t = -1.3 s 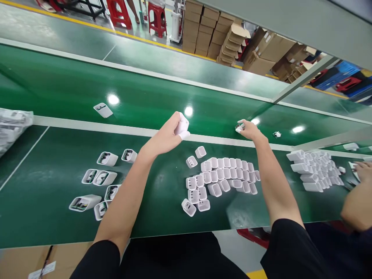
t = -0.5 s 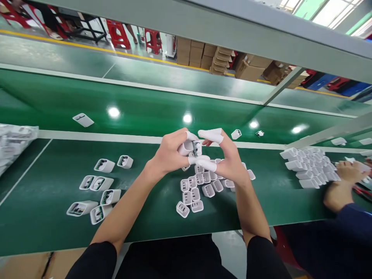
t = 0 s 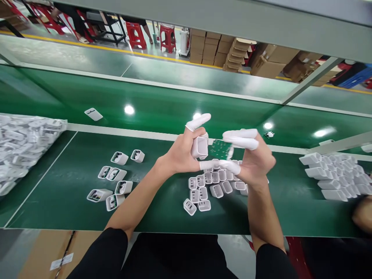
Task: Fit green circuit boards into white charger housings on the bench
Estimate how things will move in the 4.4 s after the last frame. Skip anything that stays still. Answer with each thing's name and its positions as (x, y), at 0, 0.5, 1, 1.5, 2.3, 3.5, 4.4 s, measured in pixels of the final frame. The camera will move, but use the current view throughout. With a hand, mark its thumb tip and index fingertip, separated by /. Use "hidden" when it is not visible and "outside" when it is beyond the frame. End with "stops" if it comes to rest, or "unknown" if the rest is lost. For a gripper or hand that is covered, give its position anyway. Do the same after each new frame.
white charger housing: (201, 147) (200, 157) (206, 147) (208, 147) (208, 147) (202, 146) (156, 230)
green circuit board: (221, 150) (242, 161) (220, 160) (217, 157) (215, 154) (203, 137) hidden
left hand: (217, 162)/(211, 133) (221, 163)/(208, 150) (221, 162)/(214, 132) (223, 164)/(216, 132) (224, 161)/(216, 132) (218, 158)/(212, 142) (165, 240)/(153, 215)
right hand: (216, 163)/(226, 141) (239, 177)/(252, 146) (209, 182)/(236, 150) (205, 177)/(233, 151) (207, 169)/(230, 148) (207, 167)/(217, 135) (171, 225)/(157, 233)

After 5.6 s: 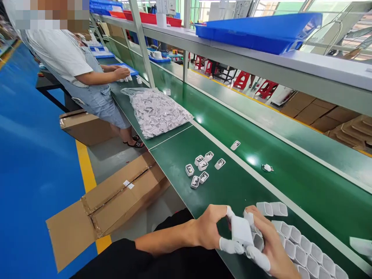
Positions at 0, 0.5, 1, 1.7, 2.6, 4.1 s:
white charger housing: (241, 231) (248, 207) (247, 205) (254, 219) (257, 155) (243, 144)
white charger housing: (362, 246) (362, 246) (362, 246) (362, 246) (362, 246) (347, 228)
green circuit board: hidden outside outside outside outside (369, 237)
left hand: (244, 268)/(228, 228) (245, 211)/(241, 210) (249, 210)/(244, 211) (253, 224)/(253, 220) (239, 226)/(237, 215) (240, 226)/(239, 218)
right hand: (242, 239)/(250, 238) (257, 211)/(250, 213) (254, 204)/(249, 211) (255, 216)/(261, 226) (257, 160)/(261, 161) (347, 230)/(363, 231)

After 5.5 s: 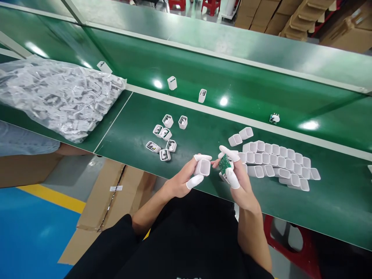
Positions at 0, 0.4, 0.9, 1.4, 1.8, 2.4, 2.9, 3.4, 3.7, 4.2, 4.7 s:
white charger housing: (203, 167) (204, 173) (205, 176) (205, 176) (205, 175) (205, 169) (220, 172) (218, 161) (222, 162) (222, 153) (175, 80)
green circuit board: (225, 164) (220, 178) (216, 183) (215, 183) (212, 181) (209, 168) hidden hidden hidden hidden hidden
left hand: (203, 178)/(211, 161) (207, 187)/(216, 165) (209, 193)/(217, 170) (210, 194)/(217, 169) (210, 192)/(217, 170) (211, 180)/(215, 162) (214, 192)/(214, 164) (213, 174)/(205, 159) (218, 175)/(207, 160) (210, 160)/(198, 141) (176, 92)/(176, 86)
right hand: (226, 168)/(222, 148) (216, 191)/(226, 168) (212, 195)/(222, 173) (211, 194)/(220, 173) (206, 191)/(215, 170) (201, 182)/(207, 174) (222, 184)/(221, 163) (213, 161)/(210, 158) (213, 159)/(212, 159) (224, 170)/(215, 146) (193, 164)/(195, 155)

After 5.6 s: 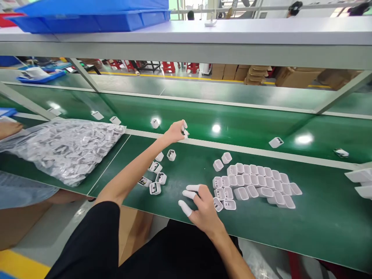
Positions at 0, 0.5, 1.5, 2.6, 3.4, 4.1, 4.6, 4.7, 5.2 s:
white charger housing: (227, 157) hidden hidden (232, 127) (229, 147) (237, 147) stops
green circuit board: (184, 130) (245, 159) (284, 162) (277, 135) (272, 155) (252, 151) (248, 150) stops
left hand: (185, 138)/(186, 130) (227, 167)/(227, 146) unknown
right hand: (186, 196)/(185, 189) (224, 163)/(223, 153) (280, 153)/(256, 154) (265, 151)/(278, 131) (263, 168)/(288, 145) (239, 167)/(263, 146) (235, 167)/(260, 146) (235, 167)/(260, 146) (236, 164)/(257, 143)

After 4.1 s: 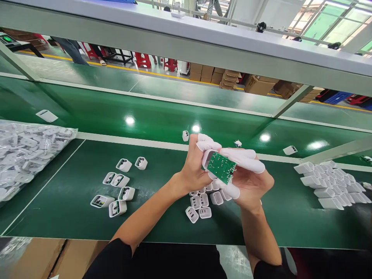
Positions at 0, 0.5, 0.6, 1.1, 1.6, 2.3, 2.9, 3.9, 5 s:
white charger housing: (208, 159) (207, 160) (207, 160) (208, 160) (207, 150) (226, 155) (240, 154) (247, 159) hidden
green circuit board: (221, 167) (218, 167) (218, 167) (218, 165) (209, 150) hidden hidden hidden hidden
left hand: (230, 173)/(222, 149) (230, 171)/(222, 148) (230, 171)/(223, 148) (230, 170)/(224, 147) (227, 157)/(217, 147) (225, 172)/(217, 155) (226, 163)/(218, 153) (226, 163)/(218, 157) (210, 136)/(211, 139)
right hand: (211, 181)/(233, 159) (207, 181)/(230, 160) (207, 180)/(230, 160) (208, 177)/(227, 156) (216, 168)/(222, 148) (233, 161)/(228, 144) (231, 151)/(221, 146) (225, 148)/(220, 153) (250, 137)/(226, 136)

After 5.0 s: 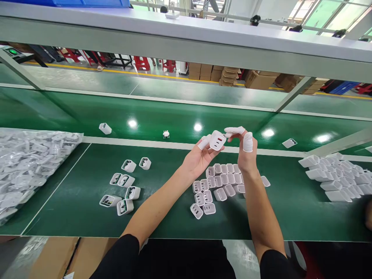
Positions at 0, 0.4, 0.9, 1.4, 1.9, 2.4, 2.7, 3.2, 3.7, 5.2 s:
white charger housing: hidden (172, 134) (152, 135) stops
white charger housing: hidden (197, 168) (197, 168) (197, 168) (197, 168) (197, 168) (197, 168) (199, 173) (198, 180) (197, 180)
green circuit board: (166, 134) (166, 134) (147, 134) (136, 125) (202, 143) (227, 152) (230, 166) (211, 174) (209, 180) (203, 178)
left hand: (210, 133)/(211, 136) (179, 136)/(180, 137) (159, 134)/(159, 135) (153, 124)/(153, 124) (209, 145)/(205, 146) (210, 143)/(207, 136) (201, 172)/(197, 160) (202, 180)/(202, 167) (204, 189)/(203, 172) (204, 189)/(203, 171)
right hand: (249, 131)/(225, 132) (255, 131)/(230, 131) (253, 131)/(230, 133) (244, 131)/(226, 134) (213, 148)/(211, 137) (212, 147)/(217, 134) (222, 166)/(224, 151) (214, 187)/(221, 167) (207, 200)/(213, 172) (206, 190)/(206, 172)

